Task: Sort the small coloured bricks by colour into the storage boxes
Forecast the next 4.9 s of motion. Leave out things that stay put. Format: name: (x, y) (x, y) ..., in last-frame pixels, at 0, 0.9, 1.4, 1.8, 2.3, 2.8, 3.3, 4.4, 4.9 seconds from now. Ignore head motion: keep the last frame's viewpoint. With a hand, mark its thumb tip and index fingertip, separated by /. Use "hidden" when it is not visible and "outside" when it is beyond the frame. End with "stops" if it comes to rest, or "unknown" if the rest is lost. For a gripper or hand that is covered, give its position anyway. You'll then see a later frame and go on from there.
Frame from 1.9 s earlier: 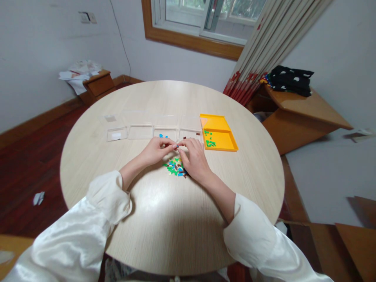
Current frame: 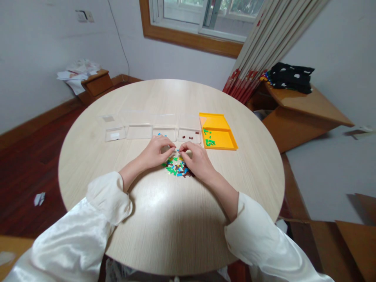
small blue brick: (177, 150) (169, 138) (164, 136) (164, 136) hidden hidden hidden hidden hidden
small blue brick: hidden hidden hidden hidden hidden hidden (174, 156) (179, 149) (178, 150)
left hand: (174, 149)/(175, 151) (168, 139)/(170, 141) (164, 136)/(166, 136) (164, 136)/(166, 136) (164, 142)/(167, 143) (166, 146)/(168, 147) (164, 147)/(166, 150) (177, 151)/(175, 150) (176, 152)/(176, 152)
right hand: (182, 152)/(179, 154) (180, 156)/(178, 157) (171, 163)/(167, 165) (171, 163)/(168, 165) (172, 163)/(169, 165) (170, 165)/(170, 166) (175, 156)/(174, 158) (178, 151)/(179, 148) (177, 151)/(178, 149)

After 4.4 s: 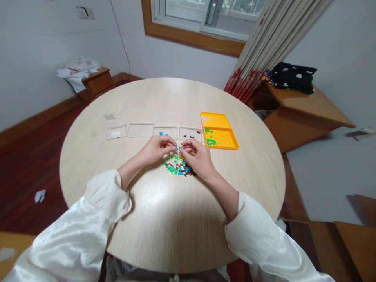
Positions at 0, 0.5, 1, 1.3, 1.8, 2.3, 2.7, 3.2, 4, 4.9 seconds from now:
small blue brick: (180, 148) (179, 149) (177, 150) (177, 151) (161, 131) (163, 132) (163, 132) (163, 133) (164, 134) hidden
left hand: (178, 150)/(176, 149) (178, 151)/(177, 150) (179, 153)/(178, 153) (178, 151)/(175, 152) (160, 131)/(162, 132) (161, 133)/(164, 132) (163, 134)/(164, 134) (162, 134)/(164, 134) (164, 135)/(165, 136) (165, 138)/(166, 139)
right hand: (179, 149)/(180, 147) (179, 150)/(180, 148) (177, 152)/(179, 151) (178, 153)/(178, 153) (181, 155)/(177, 157) (188, 154)/(183, 156) (189, 157)/(184, 160) (189, 163)/(185, 166) (189, 160)/(183, 163) (191, 161)/(187, 163)

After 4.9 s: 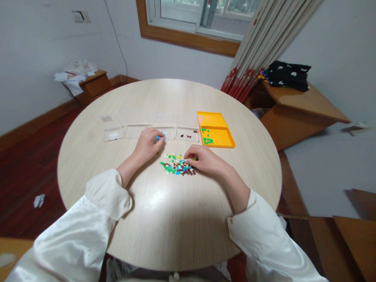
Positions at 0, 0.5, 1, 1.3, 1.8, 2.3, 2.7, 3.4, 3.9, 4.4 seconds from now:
small pale yellow brick: (184, 158) (183, 151) (184, 148) (180, 150) (180, 151) (179, 151) (177, 148) (139, 128) (139, 131) hidden
left hand: (162, 138)/(163, 140) (166, 140)/(163, 145) (174, 148)/(176, 149) (179, 152)/(182, 152) (180, 152)/(179, 154) (179, 152)/(178, 154) (175, 148)/(174, 150) (138, 128)/(139, 130) (137, 130)/(138, 131) (151, 131)/(153, 133)
right hand: (188, 161)/(185, 162) (186, 153)/(184, 156) (186, 150)/(184, 150) (183, 151)/(182, 151) (183, 152)/(181, 152) (183, 151)/(182, 152) (185, 150)/(183, 150) (185, 153)/(181, 155) (174, 156)/(171, 157) (175, 155)/(174, 157)

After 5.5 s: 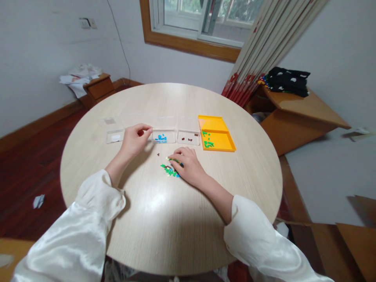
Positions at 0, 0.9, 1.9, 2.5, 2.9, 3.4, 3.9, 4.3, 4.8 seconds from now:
small pale yellow brick: (167, 158) (167, 159) (171, 151) (162, 136) (145, 128) (143, 133) hidden hidden hidden
left hand: (152, 130)/(153, 132) (140, 135)/(142, 135) (173, 151)/(172, 156) (163, 137)/(162, 137) (141, 131)/(145, 128) (138, 134)/(143, 131) (142, 132)/(145, 130) (169, 145)/(167, 150) (175, 153)/(173, 157)
right hand: (171, 161)/(168, 160) (167, 160)/(169, 161) (172, 153)/(171, 154) (168, 157)/(166, 155) (167, 162)/(165, 161) (168, 160)/(167, 162) (171, 156)/(168, 159) (175, 151)/(172, 153) (173, 152)/(169, 152)

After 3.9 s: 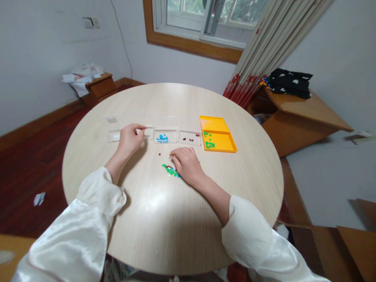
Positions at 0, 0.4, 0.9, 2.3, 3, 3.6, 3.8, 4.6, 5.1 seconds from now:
small pale yellow brick: (170, 157) (174, 150) (174, 151) (142, 134) hidden hidden hidden hidden hidden
small pale yellow brick: hidden hidden hidden hidden (171, 158) (175, 154) (177, 152) (179, 150) (190, 152)
left hand: (143, 131)/(147, 130) (171, 145)/(169, 150) (177, 153)/(174, 157) (140, 133)/(141, 133) (148, 131)/(146, 136) (170, 142)/(167, 149) (176, 150)/(173, 154) (179, 151)/(182, 153) (188, 153)/(191, 155)
right hand: (172, 156)/(169, 159) (177, 151)/(174, 152) (175, 152)/(171, 152) (170, 167)/(170, 171) (173, 160)/(172, 163) (177, 156)/(176, 156) (177, 155)/(177, 155) (179, 153)/(181, 153) (189, 154)/(190, 149)

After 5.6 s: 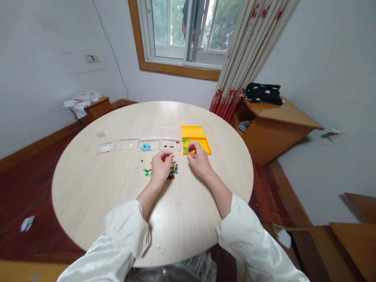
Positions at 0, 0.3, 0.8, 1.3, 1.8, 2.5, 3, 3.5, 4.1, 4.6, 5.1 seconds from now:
small pale yellow brick: (173, 155) (183, 155) (193, 151) (192, 149) (162, 138) (129, 144) (131, 145) hidden hidden hidden hidden
left hand: (173, 155)/(173, 155) (182, 156)/(183, 156) (192, 151)/(194, 152) (191, 150)/(192, 150) (161, 140)/(162, 140) (127, 143)/(129, 144) (128, 145)/(131, 146) (136, 144)/(135, 149) (156, 166)/(158, 167) (154, 165)/(156, 167) (158, 161)/(157, 162)
right hand: (190, 155)/(188, 150) (198, 152)/(197, 147) (208, 150)/(208, 144) (207, 150)/(206, 145) (202, 153)/(201, 149) (161, 166)/(154, 167) (160, 166)/(154, 167) (163, 166)/(155, 166) (165, 165)/(158, 166) (161, 167)/(158, 166) (158, 163)/(157, 163)

